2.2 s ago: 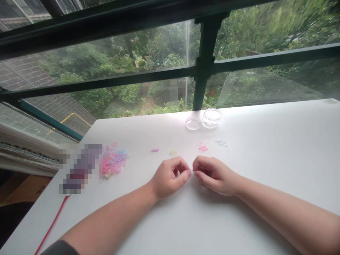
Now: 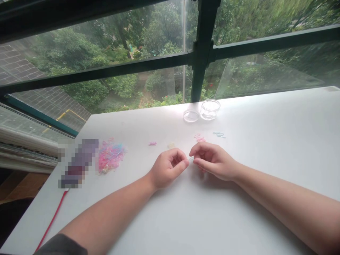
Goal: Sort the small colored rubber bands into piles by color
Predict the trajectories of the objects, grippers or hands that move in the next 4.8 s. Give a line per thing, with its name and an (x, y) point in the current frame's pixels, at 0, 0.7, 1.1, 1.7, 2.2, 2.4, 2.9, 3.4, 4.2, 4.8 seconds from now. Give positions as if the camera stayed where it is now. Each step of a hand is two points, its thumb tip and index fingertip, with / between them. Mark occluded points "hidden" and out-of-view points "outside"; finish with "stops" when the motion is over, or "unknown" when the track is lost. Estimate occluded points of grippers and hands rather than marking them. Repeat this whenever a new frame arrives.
teal rubber band: (190, 158) (202, 147) (224, 128) (219, 129) (217, 133) (219, 132) (220, 132) hidden hidden hidden
left hand: (188, 162)/(185, 165) (183, 156)/(180, 161) (184, 160)/(181, 163) unknown
right hand: (195, 161)/(193, 159) (206, 148)/(208, 151) (227, 127)/(226, 129) (225, 133)/(219, 129) (220, 133)/(218, 134) (221, 132)/(219, 133) (233, 122)/(228, 123) (221, 154)/(219, 159) (208, 149)/(195, 135) (201, 141)/(197, 141)

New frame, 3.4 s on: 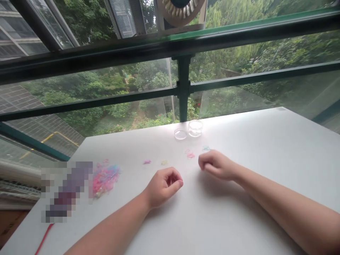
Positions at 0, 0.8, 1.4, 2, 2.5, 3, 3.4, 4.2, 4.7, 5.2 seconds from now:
left hand: (182, 182)/(180, 184) (184, 186)/(182, 187) (183, 186)/(181, 187) (183, 187)/(182, 189) (184, 188)/(184, 189) (185, 192)/(169, 197) (112, 152)/(119, 156) (119, 147)/(122, 144) (143, 147)/(143, 147) (179, 176)/(173, 176)
right hand: (209, 167)/(208, 172) (198, 163)/(186, 151) (191, 156)/(189, 156) (198, 158)/(193, 152) (205, 184)/(207, 187) (202, 184)/(206, 188) (203, 185)/(206, 187) (199, 180)/(203, 183) (199, 183)/(206, 182) (178, 176)/(179, 175)

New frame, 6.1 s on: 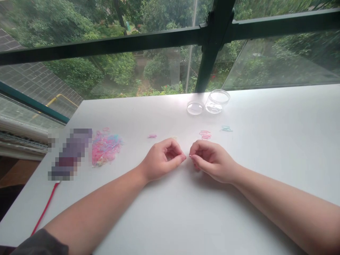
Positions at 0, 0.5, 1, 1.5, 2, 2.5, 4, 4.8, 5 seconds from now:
right hand: (193, 159)/(194, 161) (193, 162)/(189, 156) (189, 162)/(187, 159) (190, 158)/(192, 162) (191, 153)/(192, 158) (191, 156)/(187, 155) (191, 158)/(195, 160) stops

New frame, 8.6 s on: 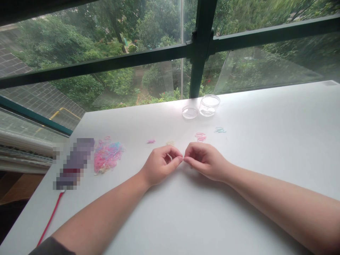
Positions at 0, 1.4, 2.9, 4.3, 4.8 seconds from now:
pink rubber band: (183, 159) (179, 158) (178, 159) (198, 139) (198, 133)
left hand: (181, 159)/(181, 160) (180, 157)/(178, 162) (178, 156)/(176, 162) (195, 141)/(194, 143) (193, 133)/(193, 134)
right hand: (187, 161)/(190, 162) (189, 158)/(190, 160) (190, 156)/(193, 161) (188, 188)/(200, 188) (184, 186)/(193, 187)

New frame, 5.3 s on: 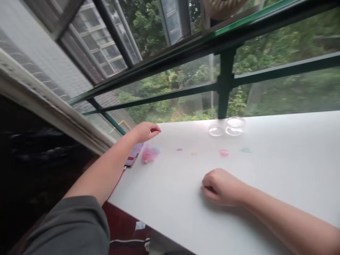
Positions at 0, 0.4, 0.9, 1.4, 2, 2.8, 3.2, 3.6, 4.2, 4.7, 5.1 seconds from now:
pile of mixed colored rubber bands: (150, 154) (150, 154) (155, 150) (156, 142) stops
pale rubber band: hidden hidden hidden hidden hidden (146, 151) (179, 153) (203, 164) stops
left hand: (157, 133)/(159, 133) (144, 162)/(148, 145) (158, 153)/(156, 143) (160, 142)/(159, 141) (159, 139)/(159, 135) (145, 154)/(146, 155) (177, 154)/(178, 155) (201, 164)/(201, 165) stops
right hand: (206, 189)/(214, 195) (204, 187)/(214, 192) (204, 186)/(214, 189) (204, 185)/(214, 189) (203, 186)/(215, 190) (203, 185)/(215, 190) (207, 175)/(206, 174) (208, 169)/(207, 165) (211, 168)/(210, 169) stops

